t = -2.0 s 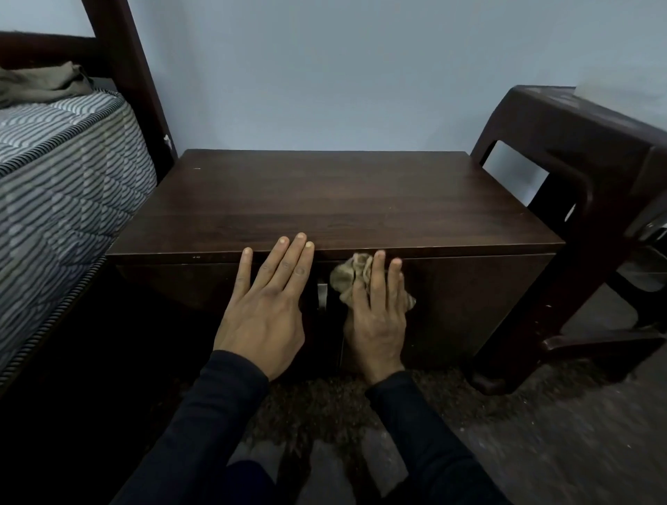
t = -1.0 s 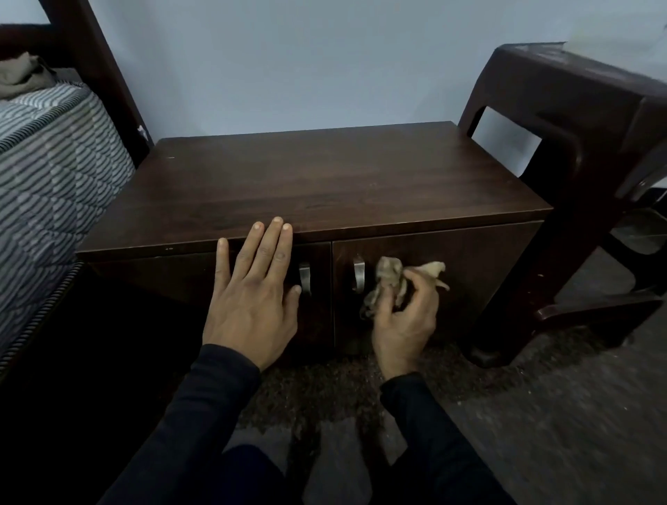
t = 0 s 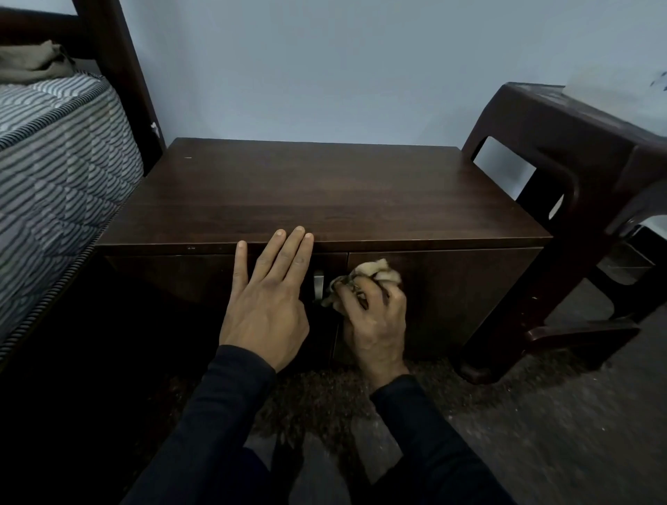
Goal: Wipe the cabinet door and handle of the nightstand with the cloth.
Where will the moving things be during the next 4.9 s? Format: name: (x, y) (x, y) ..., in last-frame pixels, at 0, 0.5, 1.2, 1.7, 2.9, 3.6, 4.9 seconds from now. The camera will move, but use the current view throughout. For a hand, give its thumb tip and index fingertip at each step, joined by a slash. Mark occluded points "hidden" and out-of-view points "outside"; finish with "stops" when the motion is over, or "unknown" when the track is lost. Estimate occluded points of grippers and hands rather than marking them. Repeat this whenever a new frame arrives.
beige checkered cloth: (365, 284) (382, 294) (379, 316) (358, 285) (394, 281) (359, 275) (389, 262)
right hand: (358, 296)/(353, 280) (386, 294)/(395, 279) (391, 300)/(386, 289) (347, 296)/(348, 277) (389, 288)/(390, 263) (365, 277)/(357, 265) (396, 265)/(392, 251)

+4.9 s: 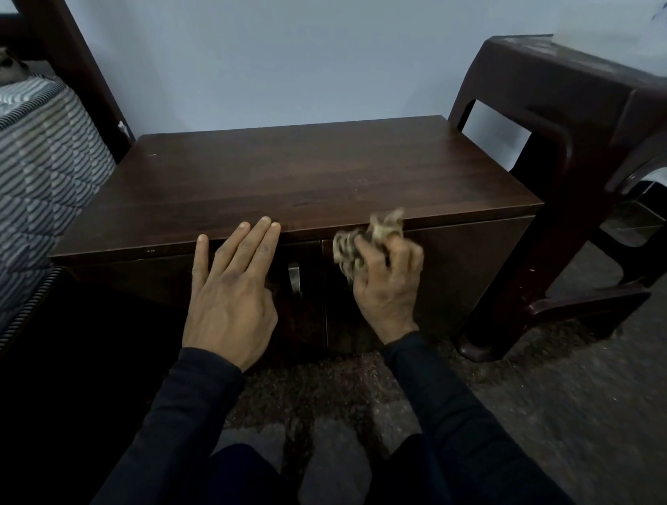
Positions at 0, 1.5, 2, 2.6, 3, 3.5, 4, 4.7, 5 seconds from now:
beige checkered cloth: (365, 245) (260, 311) (314, 314) (379, 296) (299, 290) (301, 305) (215, 265) (295, 322) (320, 280)
left hand: (256, 287)/(272, 224) (180, 363)/(169, 312) (188, 359)/(168, 307) (245, 342)/(230, 292) (230, 342)/(218, 291) (222, 344)/(204, 293) (210, 360)/(187, 313) (226, 350)/(202, 301) (246, 335)/(236, 280)
right hand: (372, 246)/(367, 233) (263, 313)/(253, 305) (312, 329)/(299, 318) (387, 303)/(390, 277) (302, 304)/(280, 282) (303, 312)/(289, 295) (218, 279)/(212, 271) (306, 322)/(303, 301) (314, 291)/(311, 273)

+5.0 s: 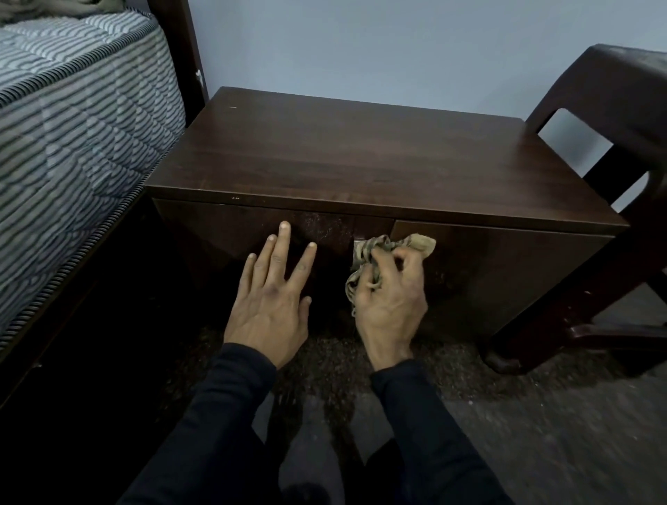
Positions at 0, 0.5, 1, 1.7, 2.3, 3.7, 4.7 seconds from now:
beige checkered cloth: (381, 260) (357, 289) (369, 298) (289, 260) (469, 248) (422, 256) (373, 277)
left hand: (303, 298)/(304, 244) (306, 299)/(296, 247) (302, 303)/(297, 261) (213, 262)/(208, 229) (338, 308)/(345, 274) (332, 294)/(323, 249) (286, 300)/(284, 249)
right hand: (373, 270)/(373, 252) (360, 277)/(361, 256) (363, 280)/(348, 261) (266, 288)/(253, 268) (463, 249)/(479, 237) (415, 276)/(399, 255) (366, 300)/(350, 286)

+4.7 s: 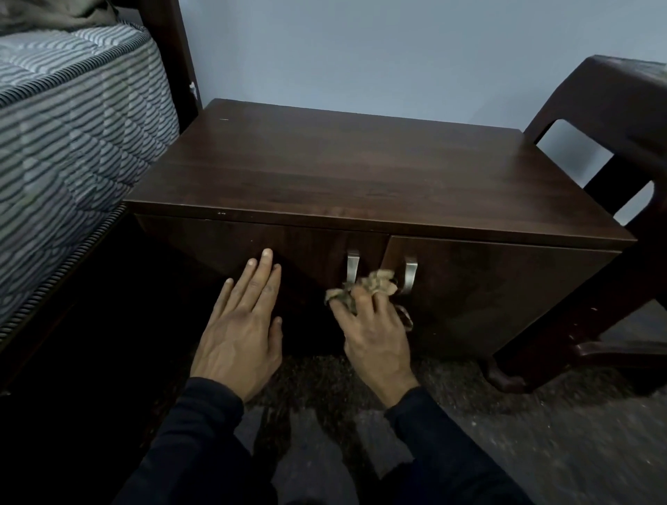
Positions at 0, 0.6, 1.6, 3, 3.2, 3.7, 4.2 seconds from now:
beige checkered cloth: (367, 294) (354, 307) (293, 271) (355, 280) (357, 281) (344, 274) (322, 279)
left hand: (274, 320)/(272, 266) (269, 320)/(272, 268) (200, 312)/(192, 265) (284, 300)/(295, 260) (283, 299)/(295, 260) (277, 300)/(295, 260) (234, 295)/(244, 250)
right hand: (360, 318)/(343, 303) (359, 306)/(354, 290) (273, 269)/(260, 252) (368, 278)/(361, 256) (366, 286)/(361, 266) (360, 270)/(353, 250) (330, 267)/(321, 253)

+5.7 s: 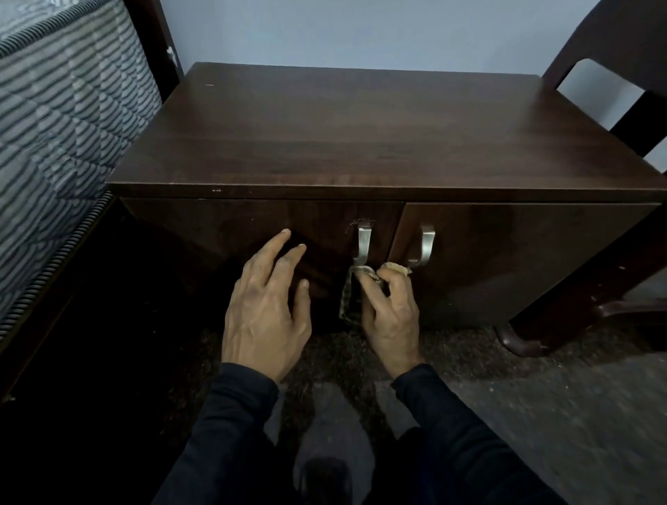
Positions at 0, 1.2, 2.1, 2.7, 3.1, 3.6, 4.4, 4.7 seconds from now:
beige checkered cloth: (367, 288) (408, 289) (426, 252) (356, 244) (354, 236) (314, 251) (500, 247) (496, 233)
left hand: (304, 284)/(299, 249) (378, 286)/(376, 234) (380, 278)/(372, 222) (308, 271)/(292, 230) (296, 267)/(280, 231) (247, 267)/(236, 234) (390, 247)/(382, 202) (360, 240)/(346, 194)
right hand: (373, 285)/(362, 265) (411, 290)/(424, 261) (450, 253)/(439, 227) (348, 262)/(343, 227) (358, 238)/(348, 209) (324, 257)/(321, 220) (483, 250)/(518, 231) (464, 233)/(494, 211)

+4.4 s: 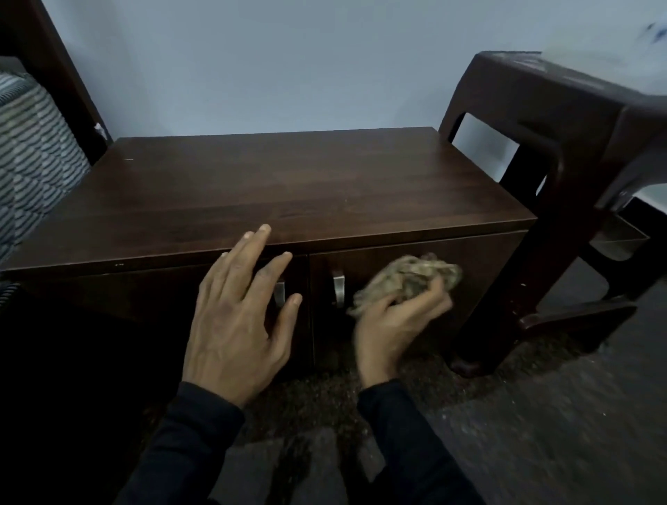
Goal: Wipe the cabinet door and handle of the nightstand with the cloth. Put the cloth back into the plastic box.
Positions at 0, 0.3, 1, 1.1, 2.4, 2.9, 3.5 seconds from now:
beige checkered cloth: (406, 281) (394, 272) (289, 323) (278, 317) (384, 88) outside outside
left hand: (292, 297)/(283, 257) (262, 294)/(247, 254) (163, 328)/(149, 285) (170, 328)/(156, 285) (364, 59)/(325, 12) outside outside
right hand: (393, 286)/(419, 266) (368, 273)/(390, 252) (291, 328)/(275, 323) (282, 318)/(273, 315) (377, 41)/(386, 55) outside outside

